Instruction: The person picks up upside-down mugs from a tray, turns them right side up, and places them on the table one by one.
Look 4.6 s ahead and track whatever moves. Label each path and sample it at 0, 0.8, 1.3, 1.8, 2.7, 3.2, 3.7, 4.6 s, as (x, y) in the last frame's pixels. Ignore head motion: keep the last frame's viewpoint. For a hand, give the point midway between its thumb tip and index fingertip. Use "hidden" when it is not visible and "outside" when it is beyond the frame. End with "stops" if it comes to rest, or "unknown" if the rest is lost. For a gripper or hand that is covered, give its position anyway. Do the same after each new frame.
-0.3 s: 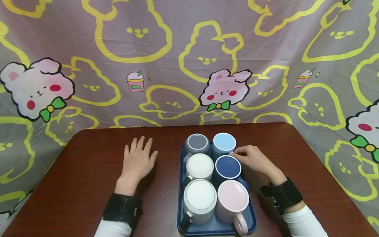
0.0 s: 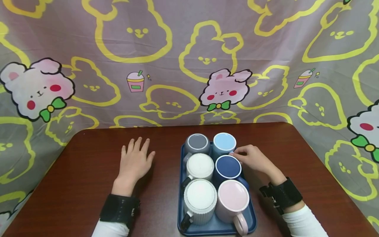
light blue mug: (224, 144) (224, 144) (224, 144) (225, 143) (226, 131) (227, 126) (227, 120) (228, 108)
left hand: (145, 145) (135, 147) (133, 148) (135, 147) (149, 140) (163, 135) (175, 132) (198, 131)
right hand: (221, 156) (222, 155) (222, 153) (224, 152) (227, 138) (228, 133) (228, 129) (230, 120)

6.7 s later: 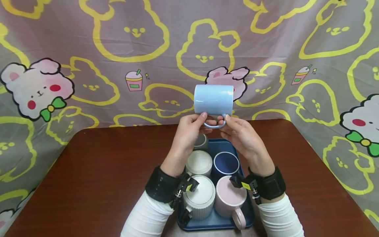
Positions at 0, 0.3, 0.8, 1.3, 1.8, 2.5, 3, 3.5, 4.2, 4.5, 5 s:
light blue mug: (214, 100) (214, 100) (212, 100) (206, 99) (191, 98) (163, 107) (157, 112) (152, 117) (150, 122) (149, 122) (147, 123)
left hand: (201, 116) (199, 115) (196, 115) (189, 113) (175, 113) (155, 119) (149, 123) (144, 126) (143, 128) stops
right hand: (213, 119) (213, 119) (211, 120) (207, 118) (213, 119) (220, 121) (221, 125) (226, 131) (235, 134) (239, 137) (243, 139)

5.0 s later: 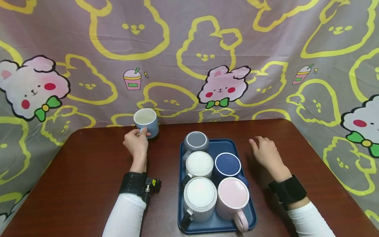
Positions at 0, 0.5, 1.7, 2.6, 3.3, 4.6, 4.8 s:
left hand: (140, 128) (139, 129) (136, 131) (133, 131) (152, 125) (176, 152) (177, 155)
right hand: (243, 139) (246, 140) (252, 141) (253, 141) (246, 141) (231, 139) (230, 139)

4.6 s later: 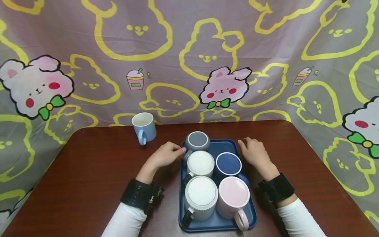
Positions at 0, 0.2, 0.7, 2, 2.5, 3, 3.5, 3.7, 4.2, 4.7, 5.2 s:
gray mug: (198, 142) (198, 142) (197, 141) (195, 138) (195, 131) (196, 121) (198, 112) (199, 107) (203, 101) (205, 98) (209, 96)
left hand: (178, 152) (178, 154) (182, 154) (179, 146) (179, 139) (180, 131) (183, 123) (184, 119) (188, 115) (191, 113) (194, 113)
right hand: (232, 140) (230, 139) (228, 139) (223, 134) (219, 133) (216, 130) (212, 128) (211, 126) (207, 124) (201, 123) (200, 122)

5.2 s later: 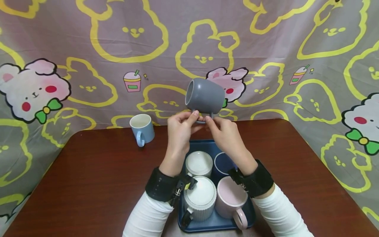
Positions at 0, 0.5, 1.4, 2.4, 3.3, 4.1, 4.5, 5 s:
gray mug: (205, 97) (207, 97) (207, 98) (205, 97) (199, 97) (186, 97) (181, 101) (174, 105)
left hand: (191, 113) (194, 114) (192, 116) (193, 116) (171, 121) (167, 130) (164, 133) (162, 136)
right hand: (198, 123) (200, 118) (200, 116) (203, 114) (198, 111) (185, 107) (179, 108) (171, 110)

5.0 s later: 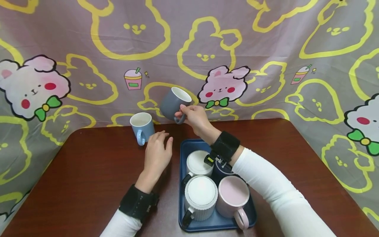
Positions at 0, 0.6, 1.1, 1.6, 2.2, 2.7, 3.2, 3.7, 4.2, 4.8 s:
gray mug: (175, 104) (169, 107) (165, 110) (164, 111) (165, 112) (166, 114) (167, 118) (166, 120) stops
left hand: (163, 135) (160, 138) (156, 139) (153, 141) (151, 142) (151, 143) (149, 144) (148, 146) (144, 148) (141, 151)
right hand: (172, 109) (165, 109) (160, 112) (159, 112) (159, 112) (160, 115) (160, 118) (159, 121) (156, 124) (157, 128)

